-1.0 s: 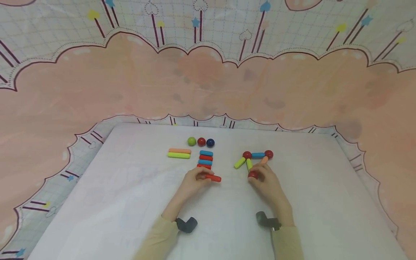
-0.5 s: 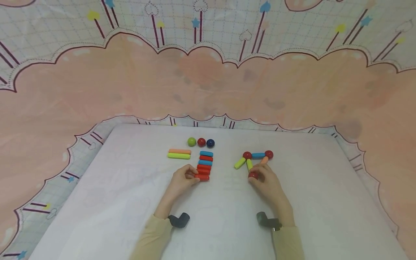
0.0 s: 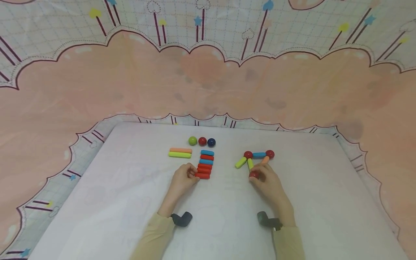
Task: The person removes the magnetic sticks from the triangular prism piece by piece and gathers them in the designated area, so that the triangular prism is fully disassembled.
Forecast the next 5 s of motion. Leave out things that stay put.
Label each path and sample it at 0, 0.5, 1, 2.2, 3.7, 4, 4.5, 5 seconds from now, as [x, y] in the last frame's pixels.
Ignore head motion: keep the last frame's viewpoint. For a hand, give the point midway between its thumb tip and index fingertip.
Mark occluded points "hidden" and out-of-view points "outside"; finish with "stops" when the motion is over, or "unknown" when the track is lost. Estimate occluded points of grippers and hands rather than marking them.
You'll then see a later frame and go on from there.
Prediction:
short lime-green magnetic stick: [241, 162] [241, 162] [238, 168] [237, 177] [229, 178] [217, 182] [203, 182] [202, 180]
red magnetic ball: [248, 155] [248, 155] [244, 159] [242, 170] stops
short lime-green magnetic stick: [251, 164] [251, 164] [248, 169] [249, 177] stops
red magnetic ball: [270, 154] [270, 154] [265, 155] [261, 160] stops
left hand: [193, 176] [194, 174] [206, 168] [234, 178] [226, 177] [213, 182] [195, 180] [194, 180]

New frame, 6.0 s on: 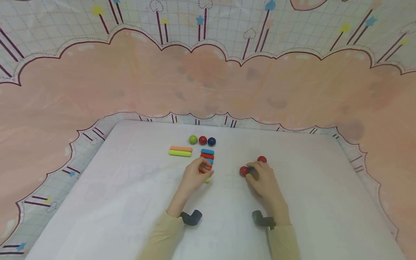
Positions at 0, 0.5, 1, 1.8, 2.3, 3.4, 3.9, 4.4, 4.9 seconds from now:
red magnetic ball: [244, 171] [244, 171] [235, 173] [234, 173] [233, 173] [231, 169] [201, 147] [183, 136] [184, 138]
short blue magnetic stick: [251, 168] [255, 164] [241, 163] stops
red magnetic ball: [262, 160] [262, 160] [247, 157] [241, 154] stops
left hand: [208, 169] [233, 170] [231, 172] [231, 174] [231, 174] [227, 168] [198, 148] [180, 136] [180, 137]
right hand: [243, 170] [243, 173] [236, 175] [234, 176] [235, 177] [237, 176] [241, 174] stops

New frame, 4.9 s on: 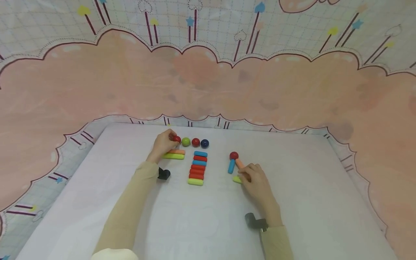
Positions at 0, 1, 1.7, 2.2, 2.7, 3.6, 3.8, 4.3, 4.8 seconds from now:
short lime-green magnetic stick: [238, 180] [240, 181] [242, 181] [240, 182] [240, 185] [241, 187] [236, 186] [201, 188] [195, 188]
left hand: [173, 140] [175, 135] [232, 175] [238, 182] [239, 184] [239, 187] [233, 186] [195, 189] [186, 187]
right hand: [235, 174] [243, 179] stops

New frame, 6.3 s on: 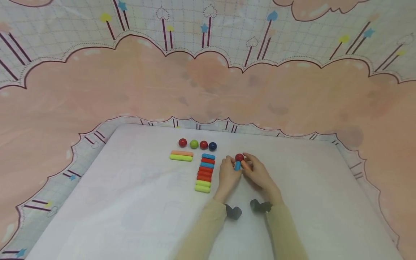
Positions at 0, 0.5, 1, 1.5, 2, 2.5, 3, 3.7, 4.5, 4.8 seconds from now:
short blue magnetic stick: [237, 166] [237, 170] [235, 184] [234, 185] [234, 185] [233, 194] [205, 198] [200, 193] stops
red magnetic ball: [239, 157] [240, 163] [240, 178] [239, 178] [239, 179] [240, 178] [240, 178] [241, 179] [237, 179] [236, 179]
long orange magnetic stick: [248, 164] [250, 168] hidden hidden hidden hidden hidden hidden [246, 182] [246, 182]
left hand: [233, 166] [233, 170] [232, 183] [231, 184] [230, 184] [227, 193] [198, 197] [192, 192] [226, 183] [233, 179]
right hand: [238, 160] [238, 164] [236, 177] stops

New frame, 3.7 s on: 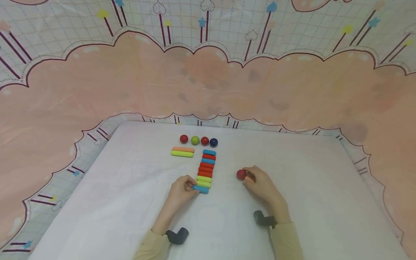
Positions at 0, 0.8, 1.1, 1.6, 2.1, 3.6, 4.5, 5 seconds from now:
red magnetic ball: [241, 175] [237, 175] [237, 175] [237, 177] [237, 177] [177, 141] stops
left hand: [193, 188] [226, 179] [234, 175] [235, 175] [235, 177] [173, 141] [170, 138] [170, 138]

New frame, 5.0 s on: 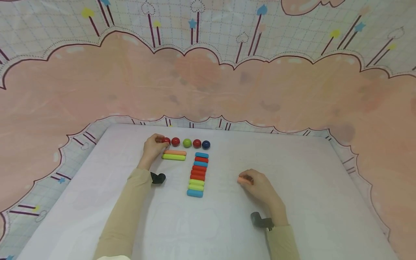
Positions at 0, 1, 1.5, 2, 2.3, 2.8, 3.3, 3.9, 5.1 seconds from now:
long orange magnetic stick: [245, 181] [241, 181] [240, 183] [246, 184] [246, 183] [246, 184] [243, 174] [240, 174] [169, 163]
red magnetic ball: hidden hidden hidden [261, 186] [260, 186] [263, 178] [261, 171] [258, 172] [221, 144]
left hand: [161, 140] [166, 142] [216, 169] [239, 182] [240, 183] [237, 184] [234, 173] [233, 173] [159, 161]
right hand: [235, 180] [231, 180] [231, 183] [250, 187] [252, 186] [255, 177] [253, 171] [252, 171] [216, 143]

